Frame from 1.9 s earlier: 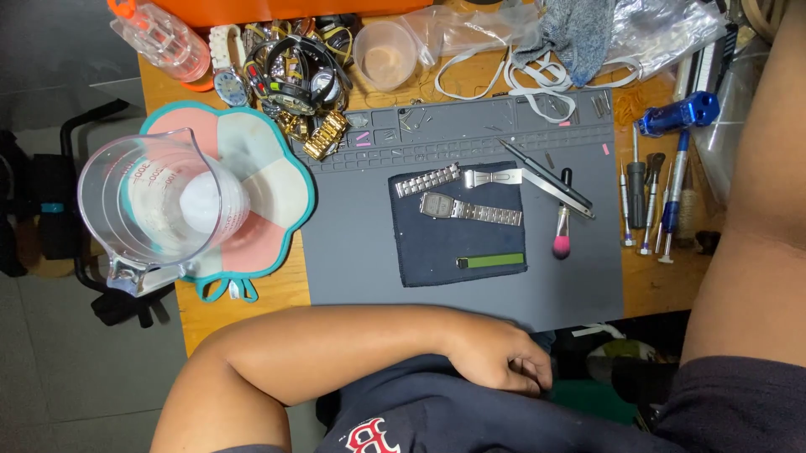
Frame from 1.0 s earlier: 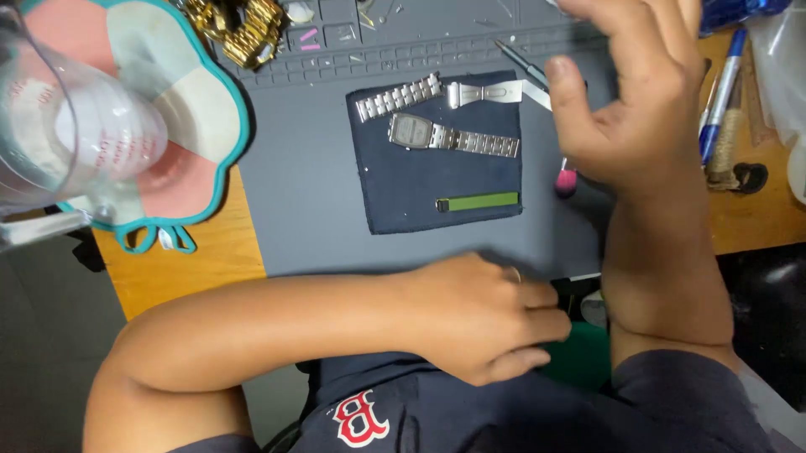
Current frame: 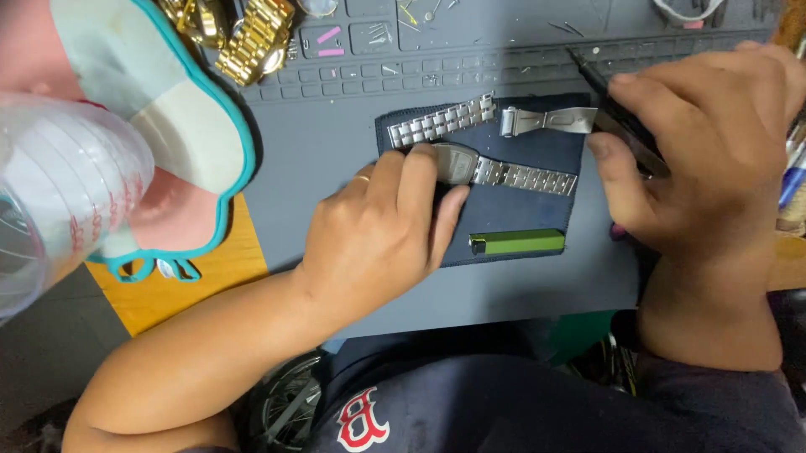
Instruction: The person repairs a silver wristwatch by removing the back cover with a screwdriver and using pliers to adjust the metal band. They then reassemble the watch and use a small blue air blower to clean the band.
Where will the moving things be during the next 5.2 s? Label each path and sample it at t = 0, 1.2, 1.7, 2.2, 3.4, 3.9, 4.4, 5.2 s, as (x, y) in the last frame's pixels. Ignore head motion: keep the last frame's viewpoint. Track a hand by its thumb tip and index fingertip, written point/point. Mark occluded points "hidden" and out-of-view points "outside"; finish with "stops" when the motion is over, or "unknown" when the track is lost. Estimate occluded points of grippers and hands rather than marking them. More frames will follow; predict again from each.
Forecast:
silver wristwatch with attached band half: (456, 165) (462, 196) (478, 217) (445, 204) (462, 224) (458, 215) (461, 218) (439, 185)
loose silver metal band half: (441, 121) (441, 121) (502, 147) (609, 154) (527, 213) (522, 201) (524, 200) (524, 180)
left hand: (461, 187)/(418, 184) (459, 212)/(454, 172) (474, 234)/(481, 201) (459, 216)/(473, 190) (487, 226)/(494, 218) (487, 219)/(487, 206) (494, 240)/(490, 216) (446, 206)/(494, 176)
right hand: (600, 128)/(621, 91) (532, 161)/(516, 128) (506, 172)/(524, 165) (613, 181)/(593, 142) (504, 227)/(516, 214) (518, 211)/(515, 202) (518, 207)/(517, 198) (539, 187)/(520, 183)

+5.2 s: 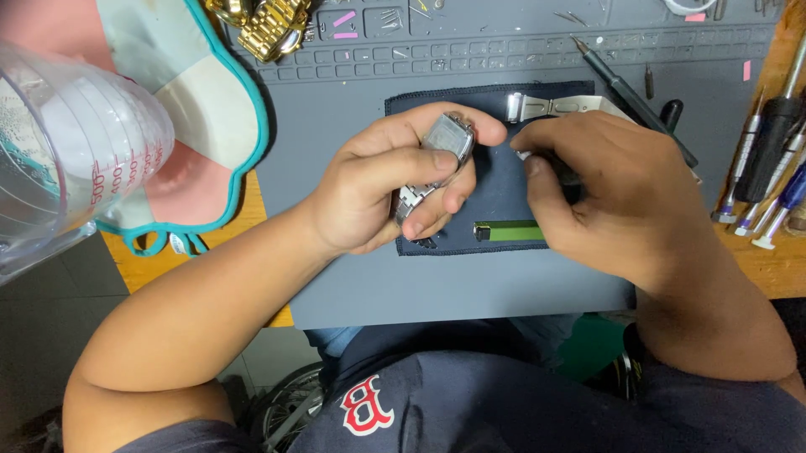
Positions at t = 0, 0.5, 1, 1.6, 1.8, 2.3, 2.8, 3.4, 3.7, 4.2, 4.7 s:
silver wristwatch with attached band half: (445, 145) (452, 154) (484, 192) (481, 161) (478, 158) (475, 154) (476, 155) (482, 157) (481, 158) (484, 162) (476, 165)
loose silver metal band half: (529, 157) (520, 177) (507, 174) (528, 172) stops
dark gray pen-style screwdriver: (633, 101) (633, 101) (633, 101) (637, 68) (645, 118) (624, 159) (612, 166) (657, 96) (590, 85) stops
small silver screwdriver with purple collar: (743, 157) (743, 157) (743, 157) (743, 157) (743, 157) (743, 157) (743, 157) (743, 157) (743, 157) (755, 153) outside
left hand: (451, 163)/(499, 138) (462, 176)/(488, 171) (500, 210)/(497, 195) (486, 175)/(489, 124) (477, 175)/(479, 126) (481, 171)/(481, 122) (483, 170)/(482, 122) (492, 176)/(492, 125) (491, 178)/(494, 127) (495, 182)/(500, 131) (487, 181)/(490, 131)
right hand: (543, 155)/(524, 151) (521, 185)/(518, 172) (545, 167)/(542, 163) (656, 110)/(677, 89) (672, 121)/(643, 111) (560, 172)/(569, 138) (551, 172)/(556, 142) (692, 130)/(649, 77) outside (732, 216)/(764, 216) outside

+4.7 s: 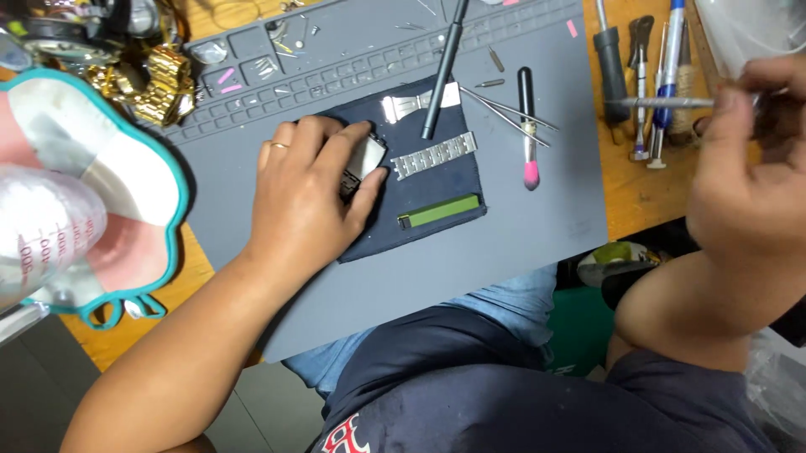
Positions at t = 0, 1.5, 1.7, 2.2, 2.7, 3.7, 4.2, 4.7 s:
silver wristwatch with attached band half: (365, 159) (364, 147) (364, 148) (367, 150) (373, 145) stops
small silver screwdriver with purple collar: (674, 102) (436, 135) (435, 135) (441, 129) (403, 141) (404, 132) (396, 139) hidden
left hand: (380, 169)/(365, 127) (377, 156)/(355, 118) (377, 157)/(355, 119) (379, 158)/(356, 121) (383, 163)/(354, 140) (379, 158)/(357, 129) stops
right hand: (729, 98)/(738, 70) (421, 139)/(429, 103) (420, 140)/(430, 103) (432, 130)/(436, 98) (459, 117)/(474, 149) (458, 130)/(458, 133) (452, 123)/(467, 144) (438, 137)/(441, 130)

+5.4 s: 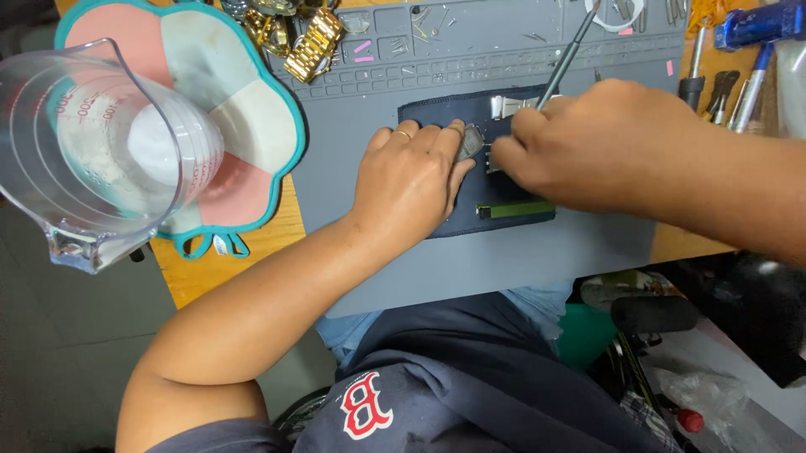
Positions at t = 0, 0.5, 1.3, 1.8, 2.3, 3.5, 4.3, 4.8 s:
silver wristwatch with attached band half: (471, 142) (468, 139) (470, 141) (470, 139) (453, 118) (445, 110) (448, 114) (452, 114)
small silver screwdriver with purple collar: hidden (494, 142) (514, 142) (559, 59) (553, 113) (508, 125) stops
left hand: (469, 157)/(456, 127) (468, 158)/(454, 129) (470, 158)/(455, 127) (475, 151)/(461, 129) (447, 109)/(476, 115) (461, 115)/(457, 76) stops
right hand: (545, 142)/(548, 151) (518, 146)/(539, 150) (525, 155)/(544, 143) (570, 80)/(570, 74) (533, 115)/(537, 101) (528, 133)/(518, 114) stops

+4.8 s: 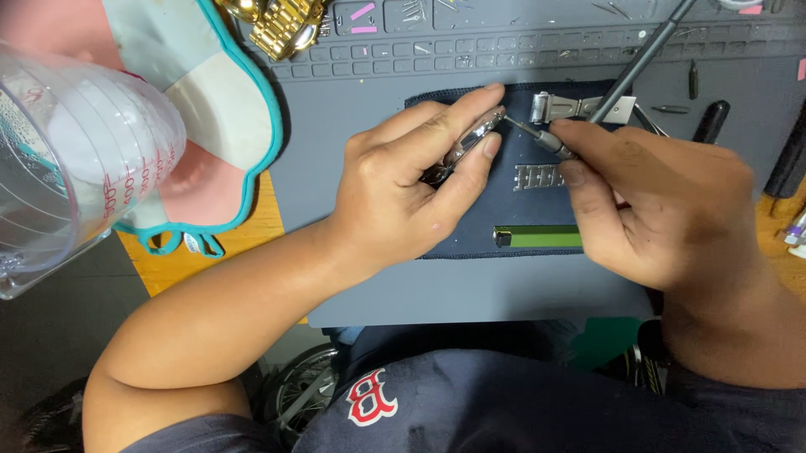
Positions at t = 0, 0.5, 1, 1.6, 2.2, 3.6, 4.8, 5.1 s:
silver wristwatch with attached band half: (474, 136) (488, 139) (482, 145) (477, 144) (478, 144) (448, 150) (461, 149) (469, 134)
small silver screwdriver with purple collar: (552, 143) (557, 150) (553, 152) (545, 151) (560, 160) (563, 166) (658, 113) (711, 87)
left hand: (489, 143)/(493, 90) (490, 148)/(505, 101) (495, 154)/(505, 110) (493, 150)/(503, 113) (496, 150)/(502, 114) (496, 160)/(489, 139) (485, 151)/(499, 135) (457, 143)/(515, 90)
right hand: (581, 158)/(563, 129) (584, 153)/(537, 153) (574, 166)/(551, 154) (561, 161)/(555, 144) (555, 158)/(560, 153) (549, 162)/(564, 156) (652, 115)/(648, 96) (698, 100)/(705, 89)

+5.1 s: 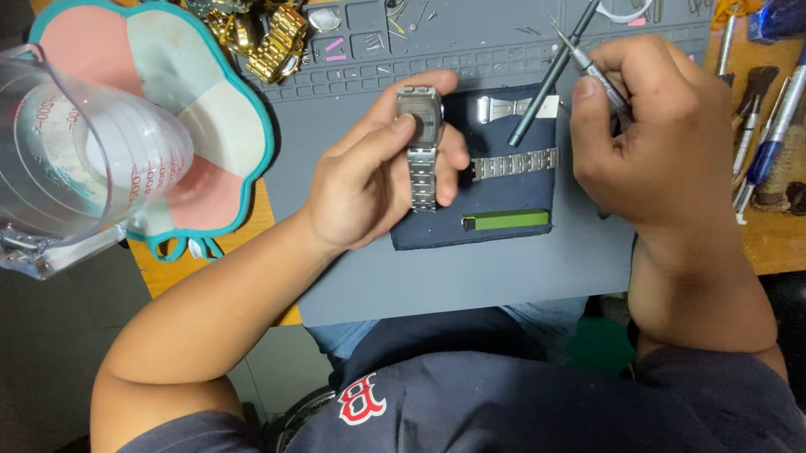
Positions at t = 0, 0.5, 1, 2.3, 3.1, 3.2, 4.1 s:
silver wristwatch with attached band half: (419, 120) (442, 125) (436, 119) (438, 121) (438, 148) (439, 150) (413, 104)
loose silver metal band half: (514, 164) (514, 164) (514, 164) (495, 169) (504, 153) (507, 150) (466, 154)
small silver screwdriver with purple collar: (594, 73) (581, 112) (538, 157) (660, 86) stops
left hand: (408, 124)/(451, 86) (446, 141)/(470, 94) (434, 135)/(450, 87) (439, 132)/(451, 96) (458, 157)/(470, 136) (458, 158)/(472, 139) (461, 172)/(478, 153)
right hand: (589, 84)/(595, 77) (583, 122)/(586, 111) (553, 179)/(567, 181) (516, 165)/(534, 152) (524, 162)/(524, 157) (527, 162)/(530, 149) (486, 189)/(486, 163)

